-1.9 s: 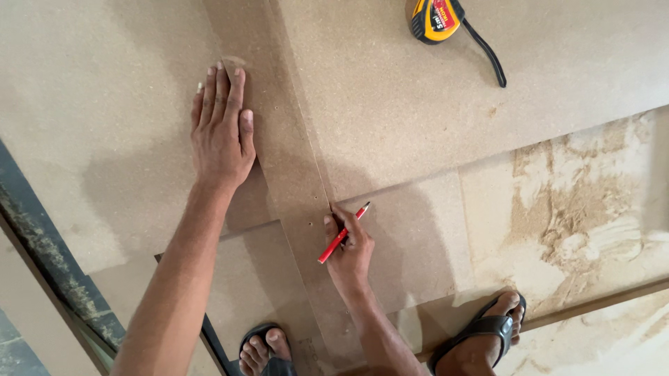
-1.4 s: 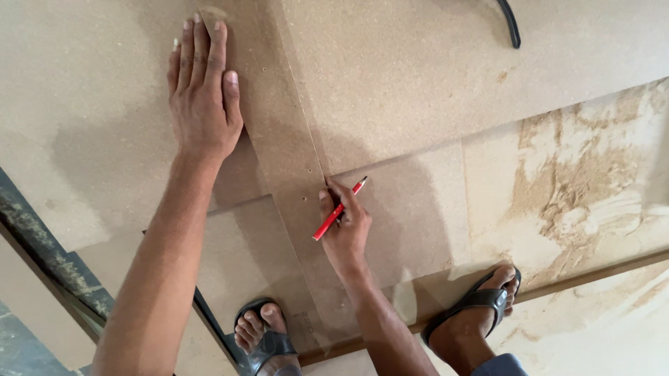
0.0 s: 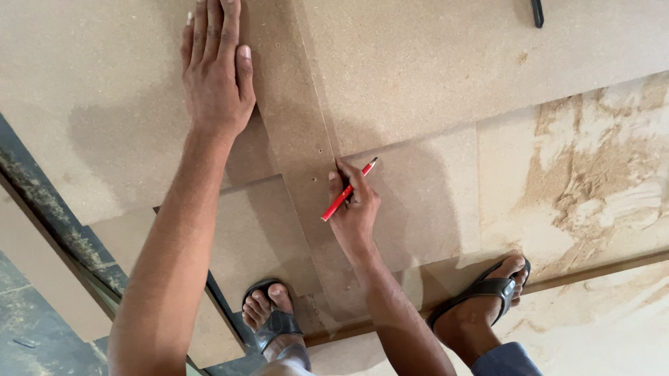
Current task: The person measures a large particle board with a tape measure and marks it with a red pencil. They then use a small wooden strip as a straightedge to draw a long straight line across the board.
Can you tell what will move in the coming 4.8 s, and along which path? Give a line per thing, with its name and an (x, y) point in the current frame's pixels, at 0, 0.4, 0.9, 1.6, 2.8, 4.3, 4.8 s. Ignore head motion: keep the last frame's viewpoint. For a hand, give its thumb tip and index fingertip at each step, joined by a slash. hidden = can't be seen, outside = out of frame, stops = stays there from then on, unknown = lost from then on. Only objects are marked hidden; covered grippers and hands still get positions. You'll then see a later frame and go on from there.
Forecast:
red pencil: (349, 189) (356, 193) (331, 44) (322, 15) (323, 18) (336, 125) (345, 150)
long brown wooden strip: (285, 76) (285, 78) (247, 50) outside (245, 17) (249, 19) (254, 19)
left hand: (241, 44)/outside (238, 28)/outside outside outside outside outside outside
right hand: (332, 175)/(338, 161) (341, 178)/(345, 163) (323, 42)/outside (317, 12)/outside (316, 12)/outside (320, 117)/(308, 105) (327, 145)/(316, 134)

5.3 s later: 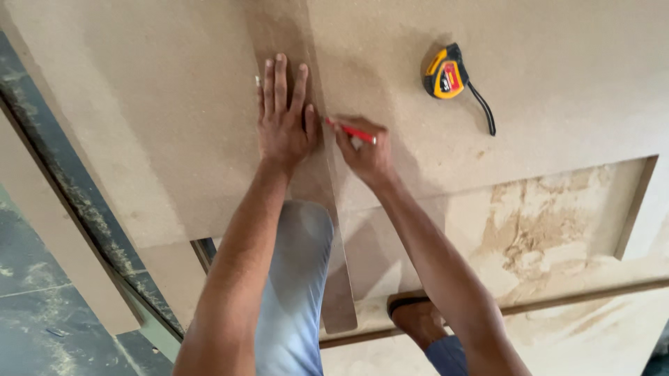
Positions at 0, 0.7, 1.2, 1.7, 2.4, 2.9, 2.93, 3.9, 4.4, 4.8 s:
red pencil: (351, 131) outside (326, 1) outside (352, 81) (352, 78) (353, 77) outside outside (340, 37)
left hand: (308, 105)/(303, 66) (307, 108)/(298, 67) (307, 109)/(298, 67) (310, 110)/(301, 69) (307, 28)/outside (309, 22)/outside (306, 25)/outside (305, 34)/outside stops
right hand: (337, 127)/(334, 119) outside outside outside (347, 86)/(345, 57) (345, 81)/(342, 58) (349, 78)/(348, 52) outside outside (335, 37)/(326, 25)

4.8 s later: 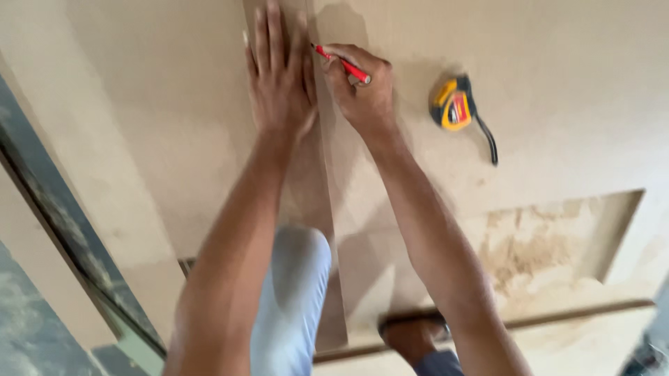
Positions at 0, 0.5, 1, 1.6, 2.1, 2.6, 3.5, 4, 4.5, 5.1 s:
red pencil: (341, 64) (379, 255) (368, 253) outside (347, 103) (381, 263) (386, 262) stops
long brown wooden strip: (301, 167) (307, 162) (312, 158) (302, 164) (308, 165) (309, 166) (331, 169) stops
right hand: (336, 64)/(326, 52) (373, 254)/(361, 242) (365, 255)/(355, 241) outside (342, 102)/(335, 88) (380, 260)/(373, 245) (364, 264)/(372, 249) (362, 261)/(369, 250) stops

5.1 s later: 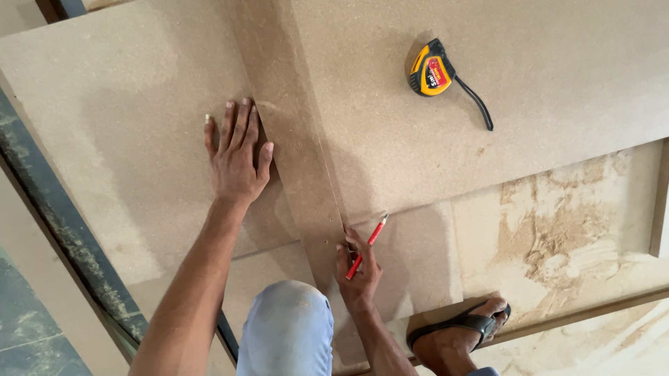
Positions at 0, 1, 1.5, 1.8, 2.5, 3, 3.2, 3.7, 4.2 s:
red pencil: (367, 247) (370, 242) (370, 241) (371, 239) (372, 241) (373, 241) (371, 235) (371, 226) (371, 171)
long brown wooden strip: (299, 154) (298, 157) (300, 154) (301, 151) (304, 153) (305, 152) (301, 148) (301, 150) (295, 134)
left hand: (271, 142)/(254, 108) (273, 145)/(252, 110) (274, 142)/(255, 106) (275, 141)/(254, 103) (276, 144)/(255, 105) (277, 142)/(254, 104) (272, 140)/(251, 104) (272, 138)/(251, 102) (275, 122)/(247, 80)
right hand: (341, 247)/(350, 235) (341, 240)/(352, 232) (343, 240)/(352, 230) (345, 238)/(353, 228) (346, 238)/(355, 229) (347, 238)/(354, 229) (344, 236)/(352, 225) (344, 232)/(350, 220) (350, 175)/(353, 159)

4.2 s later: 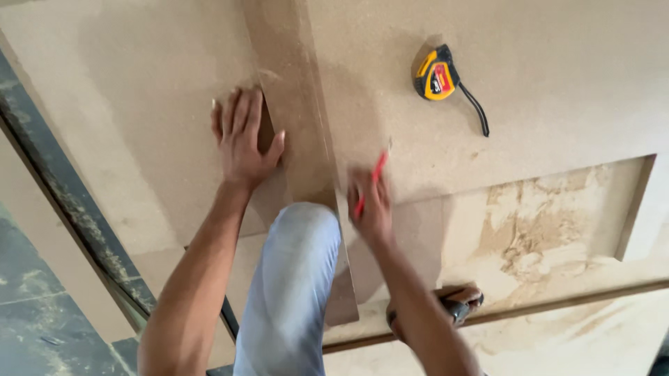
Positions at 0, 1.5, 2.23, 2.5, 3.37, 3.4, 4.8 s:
red pencil: (372, 181) (354, 102) (356, 101) (356, 103) (361, 186) (361, 190) (318, 28)
left hand: (283, 132)/(259, 91) (306, 51)/(271, 13) (306, 51)/(273, 16) (297, 47)/(281, 10) (298, 42)/(288, 18) (299, 42)/(289, 17) (290, 43)/(282, 5)
right hand: (352, 184)/(356, 170) (337, 115)/(338, 96) (339, 115)/(340, 97) (347, 120)/(341, 93) (355, 184)/(347, 176) (355, 187)/(345, 178) (315, 26)/(308, 12)

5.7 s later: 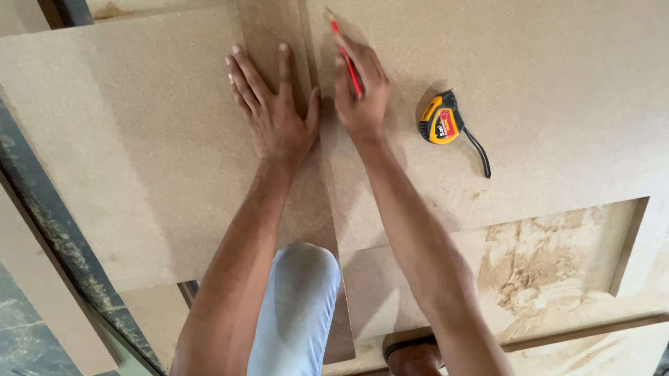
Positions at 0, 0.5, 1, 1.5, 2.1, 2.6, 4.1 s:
red pencil: (345, 55) (374, 120) (374, 119) (363, 122) (358, 151) (372, 257) (323, 24)
left hand: (316, 88)/(282, 44) (311, 53)/(266, 19) (313, 51)/(271, 18) (307, 110)/(303, 74) (306, 109)/(306, 72) (307, 107)/(304, 72) (305, 113)/(300, 73)
right hand: (342, 59)/(338, 38) (368, 123)/(371, 101) (367, 123)/(373, 99) (359, 122)/(356, 104) (348, 150)/(338, 142) (367, 260)/(356, 245) (314, 21)/outside

